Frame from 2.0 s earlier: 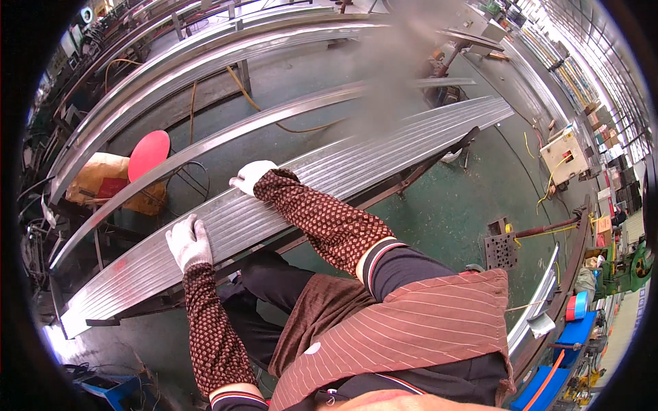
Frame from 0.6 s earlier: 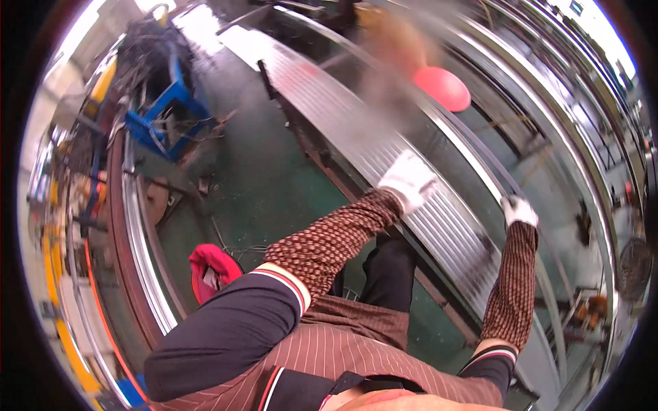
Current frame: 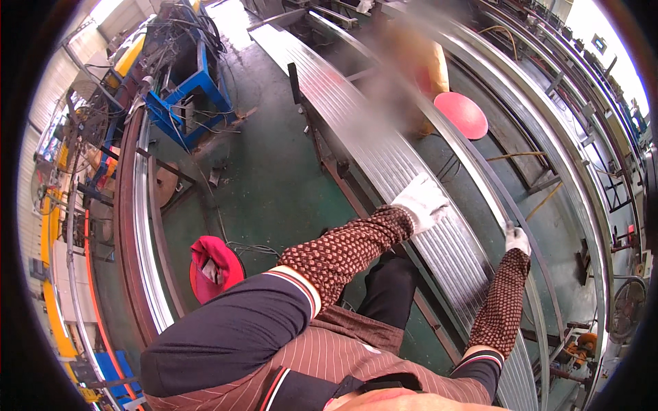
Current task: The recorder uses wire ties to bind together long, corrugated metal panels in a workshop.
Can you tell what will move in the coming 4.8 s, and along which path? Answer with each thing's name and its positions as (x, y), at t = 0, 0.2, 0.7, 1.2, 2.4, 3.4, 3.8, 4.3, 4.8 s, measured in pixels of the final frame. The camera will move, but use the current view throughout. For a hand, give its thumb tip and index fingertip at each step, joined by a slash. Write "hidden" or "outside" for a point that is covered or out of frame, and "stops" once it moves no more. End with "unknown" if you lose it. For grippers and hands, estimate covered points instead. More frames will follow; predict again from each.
bundle of long silver metal tubes: (432, 221) (432, 221) (432, 221) (440, 227) (436, 230) stops
long silver metal tube: (482, 185) (487, 191) (468, 210) (468, 223) hidden hidden hidden hidden hidden
left hand: (445, 213)/(445, 205) (446, 212)/(445, 204) (445, 213)/(443, 206) (446, 212)/(446, 203) (442, 211)/(448, 194) (445, 210)/(450, 194) (444, 209)/(450, 193) (442, 207)/(451, 193) (438, 204)/(446, 189)
right hand: (508, 221)/(514, 230) (518, 240)/(523, 254) (491, 249)/(498, 251) (485, 250)/(492, 250) (468, 250)/(474, 252) (466, 254)/(477, 247) (456, 262)/(479, 244) (470, 245)/(471, 250) (477, 239)/(474, 251)

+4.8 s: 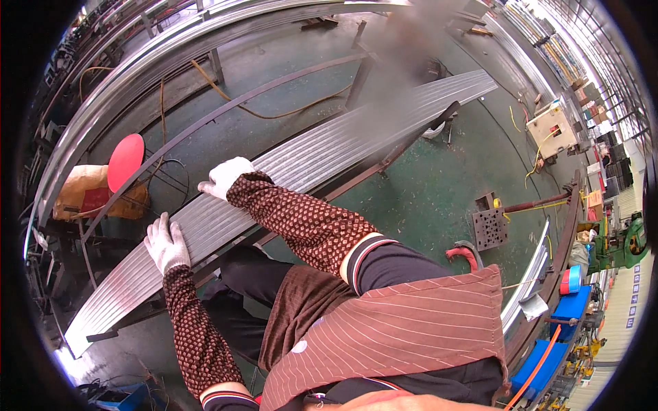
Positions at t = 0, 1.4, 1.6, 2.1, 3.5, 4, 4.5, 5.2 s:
bundle of long silver metal tubes: (211, 221) (211, 220) (210, 221) (210, 221) (189, 243) stops
long silver metal tube: hidden hidden hidden hidden (180, 152) (204, 180) (202, 182) (199, 184)
right hand: (202, 188)/(221, 184) (203, 188)/(221, 184) (203, 188)/(223, 184) (203, 188)/(222, 184) (233, 132)/(218, 116) (240, 157)/(242, 156) (222, 159)/(230, 152) (222, 160)/(232, 152)

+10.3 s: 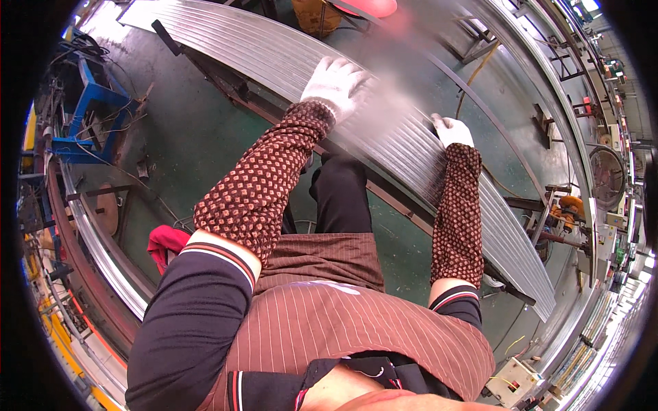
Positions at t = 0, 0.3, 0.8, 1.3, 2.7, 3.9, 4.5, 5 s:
right hand: (433, 115)/(440, 125) (433, 115)/(441, 124) (434, 114)/(441, 124) (430, 114)/(433, 116) (415, 127)/(422, 123) (421, 126)/(426, 121) (418, 129)/(426, 120) (413, 131)/(425, 117)

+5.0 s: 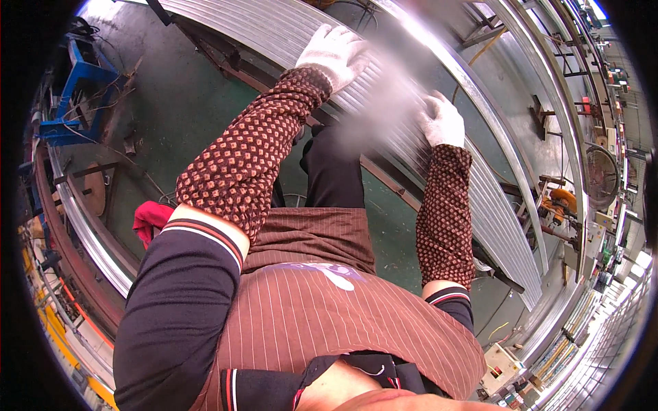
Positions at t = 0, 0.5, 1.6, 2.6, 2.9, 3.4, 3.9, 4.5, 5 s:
bundle of long silver metal tubes: (380, 101) (380, 101) (380, 101) (376, 95) (369, 93) (372, 94) (384, 108) (440, 186) (468, 217)
long silver metal tube: (440, 51) (440, 51) (427, 49) (403, 69) hidden hidden hidden hidden hidden
left hand: (365, 60)/(367, 41) (362, 61)/(364, 41) (365, 67)/(366, 46) (367, 65)/(365, 43) (367, 67)/(366, 44) (368, 71)/(367, 42) (357, 80)/(364, 50) (400, 95)/(381, 80) (475, 191)/(468, 171)
right hand: (412, 110)/(426, 96) (398, 125)/(421, 87) (478, 109)/(477, 106) (444, 91)/(447, 98) (429, 101)/(437, 100) (427, 105)/(434, 100) (408, 112)/(423, 106) (360, 343)/(347, 343) (405, 368)/(398, 365)

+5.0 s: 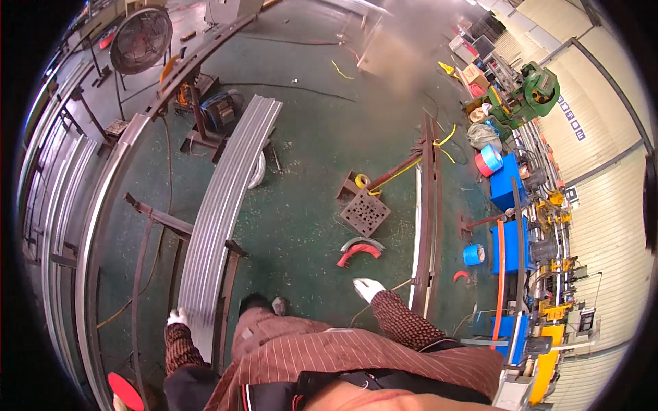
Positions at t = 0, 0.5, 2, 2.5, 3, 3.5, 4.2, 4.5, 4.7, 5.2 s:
bundle of long silver metal tubes: (200, 298) (215, 236) (231, 138) (230, 137) (232, 133) (253, 148) stops
left hand: (181, 307)/(174, 311) (194, 210)/(189, 217) (238, 122)/(234, 124) (238, 121)/(236, 125) (238, 119)/(235, 128) (232, 129)/(230, 140) (239, 129)/(233, 135) (236, 130)/(231, 141) stops
right hand: (354, 284)/(355, 283) (349, 233)/(353, 241) (240, 111)/(234, 113) (241, 109)/(240, 120) (264, 113)/(258, 118) (269, 150)/(268, 155) (262, 154)/(262, 158) (266, 158)/(266, 160) stops

